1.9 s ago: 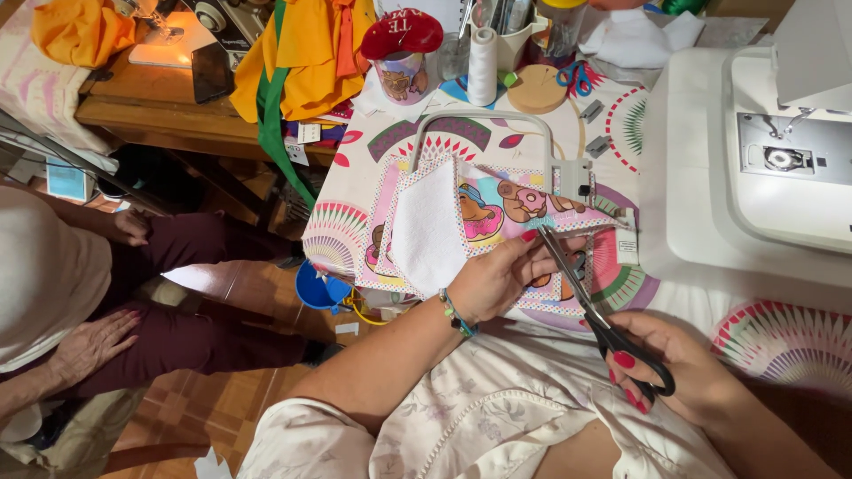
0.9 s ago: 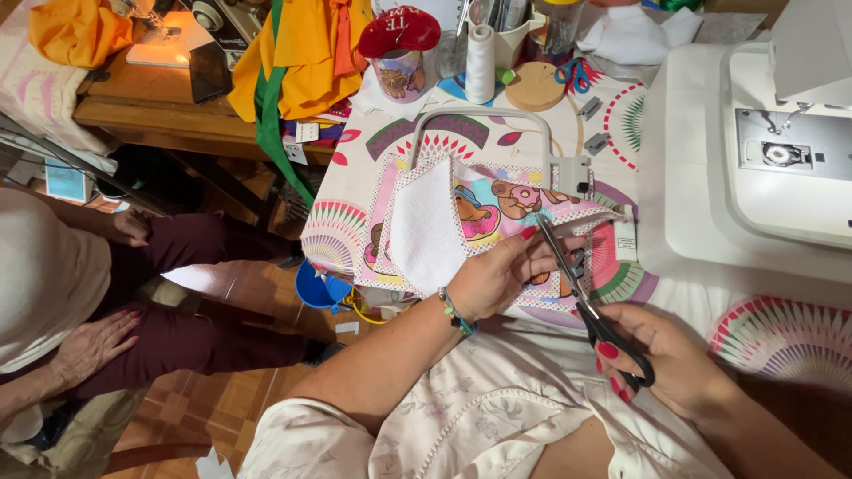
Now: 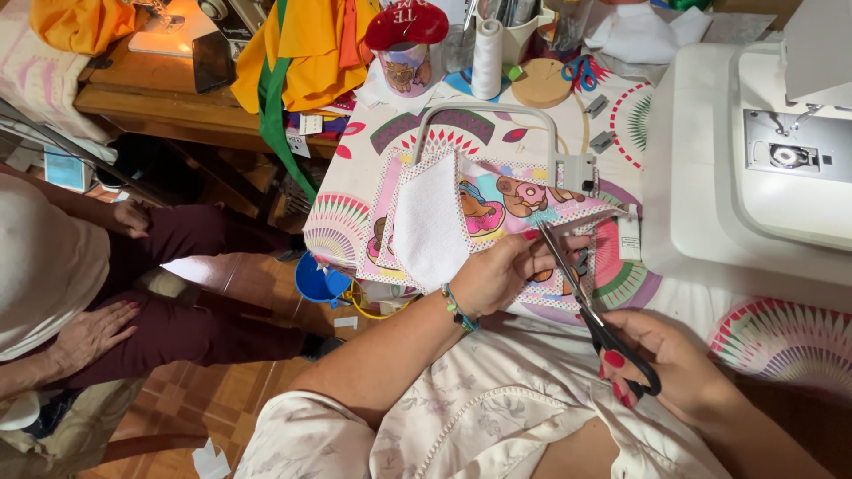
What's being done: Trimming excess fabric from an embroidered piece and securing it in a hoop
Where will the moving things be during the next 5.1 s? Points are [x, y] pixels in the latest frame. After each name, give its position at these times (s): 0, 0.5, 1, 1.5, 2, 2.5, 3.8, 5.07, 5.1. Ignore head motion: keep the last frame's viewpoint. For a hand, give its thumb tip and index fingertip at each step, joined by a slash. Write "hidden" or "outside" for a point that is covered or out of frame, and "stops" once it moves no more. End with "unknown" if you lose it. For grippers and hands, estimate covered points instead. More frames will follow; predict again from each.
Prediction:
black-handled scissors: [592, 319] [593, 318] [590, 319] [591, 316] [592, 313] [603, 314] [605, 318] stops
left hand: [536, 238]/[568, 246] [537, 234]/[568, 253] [536, 239]/[564, 256] [540, 235]/[583, 233] [539, 238]/[587, 236] [533, 243]/[572, 252] [536, 236]/[573, 243] [536, 237]/[573, 257] [535, 236]/[573, 259]
right hand: [607, 365]/[595, 325] [607, 361]/[596, 325] [604, 364]/[594, 324] [609, 365]/[594, 317] [606, 359]/[600, 314] [617, 364]/[608, 320] [616, 360]/[605, 321] [623, 367]/[617, 317] [625, 367]/[618, 318]

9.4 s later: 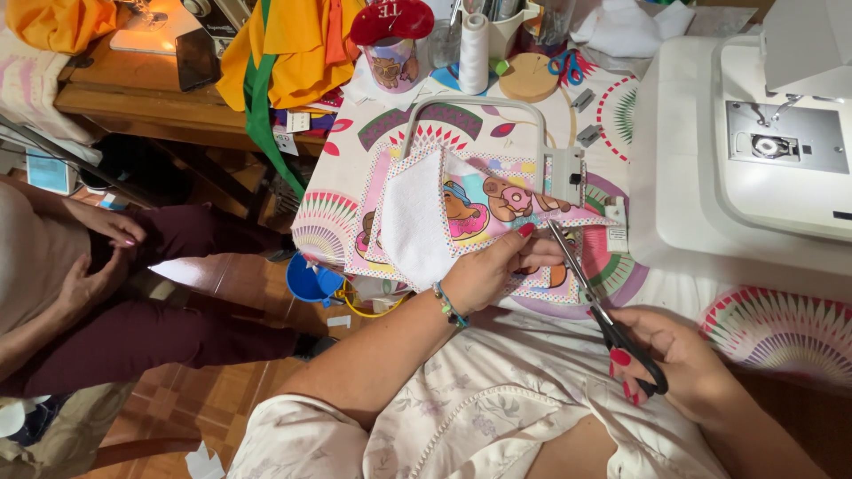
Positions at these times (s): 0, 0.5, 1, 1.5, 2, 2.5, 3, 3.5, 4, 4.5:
black-handled scissors: [600, 315] [602, 313] [601, 314] [600, 310] [602, 311] [607, 305] [603, 311] [713, 308] [770, 310] [770, 310]
capybara-print fabric piece with white backing: [467, 213] [466, 213] [465, 211] [464, 212] [464, 213] [463, 212] [464, 212] [466, 212] [469, 206] [368, 166]
white lighter: [616, 226] [616, 226] [616, 226] [616, 226] [616, 226] [616, 226] [616, 226] [616, 226] [616, 226] [575, 178]
left hand: [524, 232]/[558, 246] [525, 232]/[562, 251] [523, 224]/[557, 236] [528, 224]/[561, 249] [528, 222]/[559, 243] [526, 225]/[565, 243] [524, 222]/[559, 240] [529, 229]/[564, 243] [499, 191]/[519, 195] [418, 131]/[458, 106]
right hand: [615, 358]/[607, 318] [616, 353]/[607, 315] [618, 366]/[607, 316] [614, 359]/[608, 311] [617, 356]/[610, 314] [618, 350]/[616, 309] [616, 351]/[607, 312] [749, 365]/[732, 313] [727, 335]/[711, 312] [583, 229]/[580, 188]

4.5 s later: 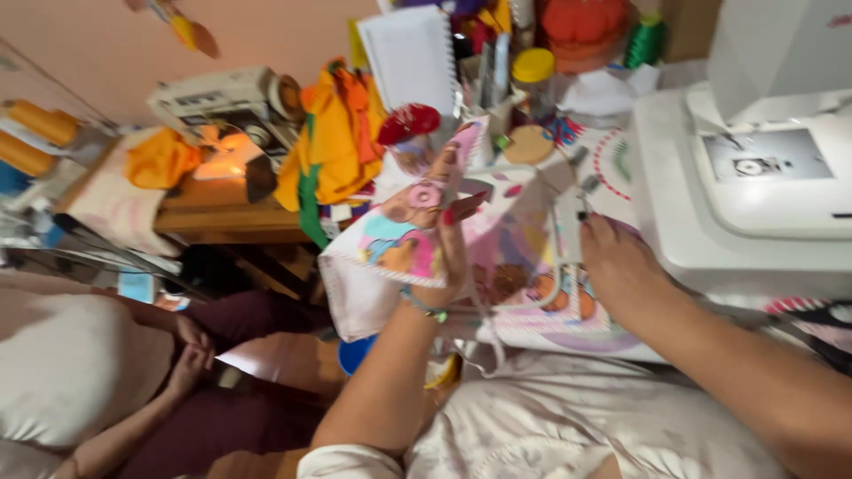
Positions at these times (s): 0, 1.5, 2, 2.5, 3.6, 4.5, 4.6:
capybara-print fabric piece with white backing: [399, 233] [483, 175] [493, 168] [488, 159] [478, 169] [468, 172] [468, 173]
white lighter: [580, 220] [558, 193] [557, 201] [547, 195] [533, 189] [516, 189] [520, 186]
left hand: [436, 200]/[465, 176] [517, 195]/[522, 171] [479, 186]/[505, 183] [485, 178]/[511, 148] [515, 191]/[506, 154] [444, 253]/[444, 211] [443, 255]/[444, 212]
right hand: [597, 263]/[586, 228] [545, 147]/[557, 160] [548, 157]/[559, 151] [539, 174]/[546, 156] [526, 168]/[521, 193] [520, 172]/[516, 201] [526, 168]/[518, 197]

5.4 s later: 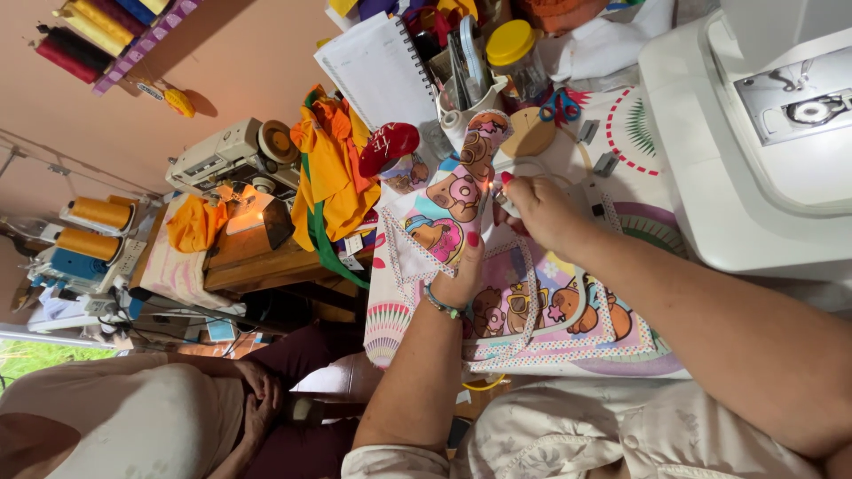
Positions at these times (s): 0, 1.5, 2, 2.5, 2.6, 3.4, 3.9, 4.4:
capybara-print fabric piece with white backing: [449, 205] [467, 191] [465, 194] [452, 205] stops
white lighter: [506, 202] [560, 156] [548, 170] [516, 206] [515, 203] [513, 187] [506, 210] [505, 209]
left hand: [435, 314]/[439, 255] [445, 216]/[484, 183] [435, 212]/[492, 196] [448, 204]/[495, 184] [451, 204]/[499, 185] [469, 212]/[501, 189] [456, 242]/[497, 206] [461, 233]/[497, 200]
right hand: [503, 179]/[496, 215] [519, 150]/[538, 161] [516, 164]/[530, 173] [508, 175]/[503, 213] [511, 177]/[504, 214] [514, 173]/[503, 209] [503, 190]/[504, 226] [503, 187]/[500, 233]

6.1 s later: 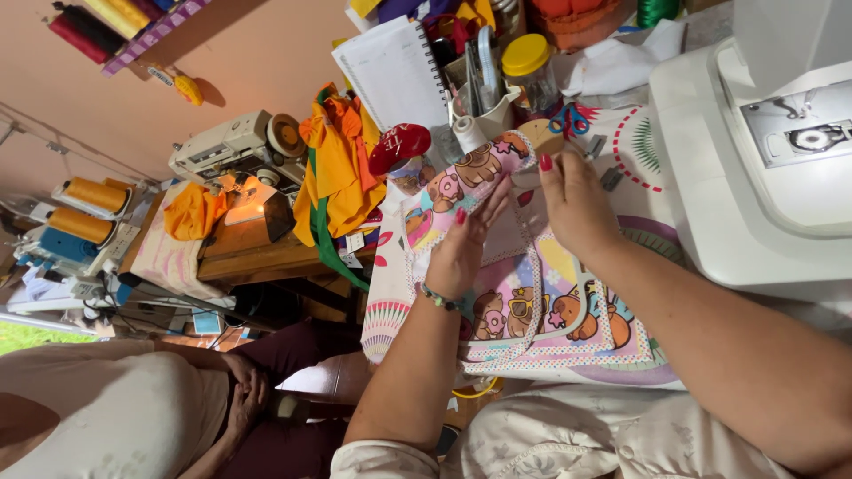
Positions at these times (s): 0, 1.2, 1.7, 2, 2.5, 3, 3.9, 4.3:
capybara-print fabric piece with white backing: [466, 190] [485, 193] [495, 197] [493, 200] [495, 199] [494, 203] [454, 194] [472, 309]
left hand: [457, 218]/[493, 180] [459, 204]/[477, 198] [465, 208]/[477, 205] [458, 202]/[474, 198] [466, 204]/[475, 195] [492, 211]/[488, 200] [484, 240]/[490, 211] [425, 444]/[424, 364]
right hand: [543, 163]/[545, 173] [545, 152]/[545, 160] [518, 179]/[525, 179] [509, 180]/[518, 181] [519, 176]/[523, 178] [503, 188]/[511, 187] [535, 154]/[480, 201] [536, 270]/[514, 237]

